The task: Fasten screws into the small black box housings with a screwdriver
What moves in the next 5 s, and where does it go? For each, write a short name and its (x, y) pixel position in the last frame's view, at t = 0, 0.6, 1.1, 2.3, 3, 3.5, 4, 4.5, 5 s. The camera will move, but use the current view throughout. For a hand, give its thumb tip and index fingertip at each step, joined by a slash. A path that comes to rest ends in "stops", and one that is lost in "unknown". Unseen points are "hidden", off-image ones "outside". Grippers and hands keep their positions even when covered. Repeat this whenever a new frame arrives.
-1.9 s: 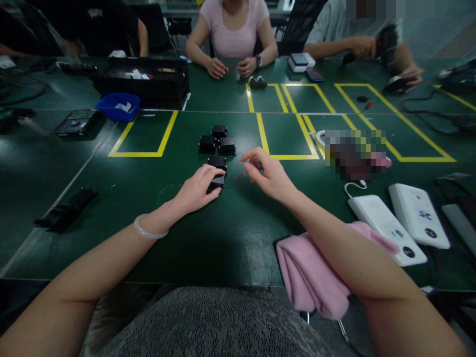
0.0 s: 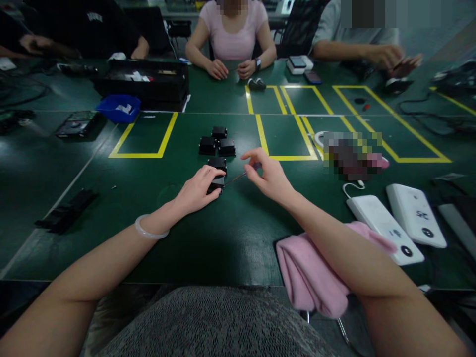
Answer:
right hand: (245, 167)/(241, 162) (244, 168)/(242, 163) (244, 169)/(243, 162) (244, 164)/(245, 166) (244, 166)/(245, 164) (243, 165)/(245, 165) stops

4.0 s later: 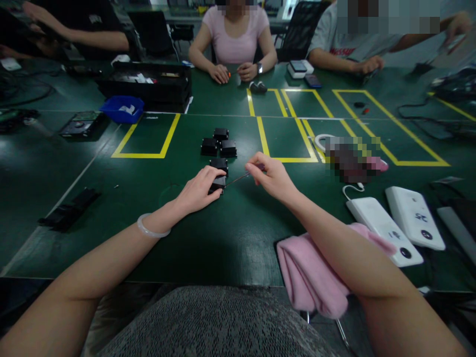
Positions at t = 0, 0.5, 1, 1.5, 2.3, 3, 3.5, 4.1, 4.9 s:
right hand: (244, 165)/(249, 170) (243, 164)/(248, 170) (244, 165)/(247, 169) (245, 167)/(245, 165) (243, 165)/(247, 169) (245, 165)/(245, 163) stops

